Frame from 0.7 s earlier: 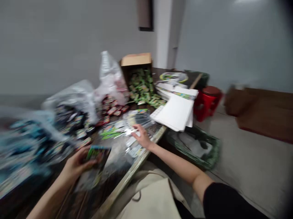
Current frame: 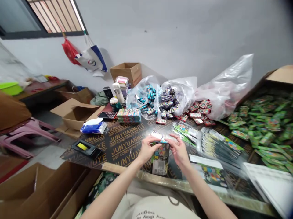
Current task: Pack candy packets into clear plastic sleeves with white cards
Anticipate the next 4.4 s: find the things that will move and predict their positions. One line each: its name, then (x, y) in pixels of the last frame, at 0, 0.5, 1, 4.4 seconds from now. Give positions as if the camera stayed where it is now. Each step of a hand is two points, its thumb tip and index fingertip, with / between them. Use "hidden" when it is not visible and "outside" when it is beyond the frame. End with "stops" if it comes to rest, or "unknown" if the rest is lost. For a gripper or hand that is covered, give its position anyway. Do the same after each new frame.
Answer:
left hand: (162, 145)/(162, 141) (164, 148)/(167, 146) (159, 152)/(162, 151) outside

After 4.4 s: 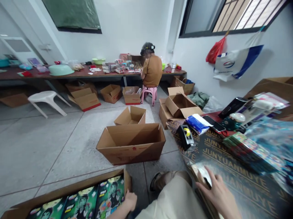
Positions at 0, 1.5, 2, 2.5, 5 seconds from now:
cardboard box of green packages: (73, 198) (64, 216) outside outside hidden
long empty cardboard box: (132, 143) (151, 150) (156, 152) stops
left hand: (140, 210)/(145, 204) (158, 169)/(159, 159) outside (138, 185)/(135, 180) outside
right hand: (200, 180)/(203, 167) (196, 175)/(198, 165) (196, 177)/(196, 168) (198, 175)/(195, 166) unknown

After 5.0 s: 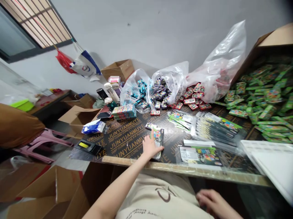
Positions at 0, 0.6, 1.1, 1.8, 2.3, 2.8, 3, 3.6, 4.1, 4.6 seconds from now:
clear sleeve filled with candy packets: (158, 141) (150, 152) (123, 122) (126, 105) (122, 108) stops
white label sheet: (199, 144) (199, 144) (199, 144) (199, 144) (195, 144) (192, 147) (188, 141) (180, 143) (181, 145) (166, 132)
clear sleeve with printed card: (200, 156) (200, 156) (200, 156) (200, 156) (200, 156) hidden hidden hidden hidden (195, 152)
left hand: (162, 146)/(151, 131) (148, 160)/(153, 137) (124, 127)/(126, 114) (130, 112)/(129, 100) (160, 128)/(160, 122) (186, 142)/(182, 137) (182, 146)/(180, 134) (173, 135)/(172, 136) (175, 139)/(173, 141) (160, 132)/(159, 132)
right hand: (199, 194)/(198, 199) (151, 144)/(152, 131) (163, 136)/(163, 136) (190, 127)/(190, 125) (209, 148)/(211, 142) (204, 155)/(203, 140) (199, 148)/(198, 142) (191, 139)/(191, 144) (183, 140)/(185, 142) (197, 149)/(199, 141)

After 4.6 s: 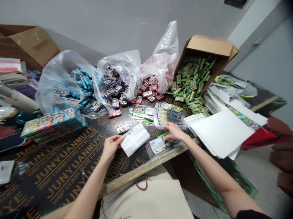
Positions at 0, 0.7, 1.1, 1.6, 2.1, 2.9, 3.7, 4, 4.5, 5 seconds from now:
white label sheet: (135, 139) (156, 134) stops
clear sleeve with printed card: (163, 144) (166, 136) stops
clear sleeve with green printed card: (143, 113) (143, 113) (138, 112) (106, 124) (101, 162) (115, 156) (127, 148) (128, 152) (129, 154) (130, 155)
left hand: (127, 138)/(125, 139) (151, 131)/(151, 132) (125, 133)/(126, 125) (114, 134)/(102, 121) (97, 165)/(107, 150) (113, 145)/(119, 139) (121, 151)/(123, 142) (118, 145)/(122, 138) (118, 141)/(120, 137) (122, 144)/(124, 143)
right hand: (163, 139)/(163, 131) (169, 131)/(170, 130) (138, 118)/(140, 108) (117, 130)/(118, 127) unknown

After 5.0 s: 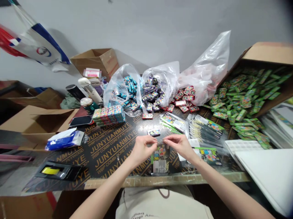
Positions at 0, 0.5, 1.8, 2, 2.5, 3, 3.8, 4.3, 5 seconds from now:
clear sleeve with green printed card: (160, 158) (146, 138) (134, 159) (132, 162) (132, 162) (132, 162) (137, 156) (130, 156) (124, 159)
blue candy packet: hidden hidden (129, 102) (137, 114) (141, 135) (147, 152) (155, 154) hidden hidden
purple candy packet: (154, 133) (154, 133) (154, 133) (154, 133) (154, 133) (154, 133) (154, 133) (154, 133) (151, 142)
left hand: (158, 144)/(160, 144) (129, 135)/(129, 134) (122, 137)/(121, 130) (122, 137)/(122, 130) (138, 135)/(138, 132) (146, 143)/(147, 142) (141, 165)/(140, 142) (138, 161)/(138, 140) (145, 141)/(151, 140)
right hand: (166, 141)/(163, 141) (142, 122)/(139, 116) (132, 101)/(128, 98) (141, 116)/(138, 113) (146, 139)/(143, 129) (151, 161)/(147, 138) (157, 165)/(155, 143) (153, 140)/(151, 129) (151, 150)/(152, 130)

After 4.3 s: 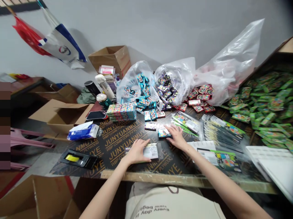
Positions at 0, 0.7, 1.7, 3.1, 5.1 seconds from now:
purple candy packet: (151, 126) (163, 139) (163, 145) hidden hidden
left hand: (150, 158)/(150, 138) (159, 139)/(165, 139) (154, 156)/(153, 134) (171, 144)/(171, 146) unknown
right hand: (165, 138)/(164, 127) (166, 149)/(167, 129) (166, 158)/(168, 134) (180, 144)/(174, 125) (213, 104)/(213, 101)

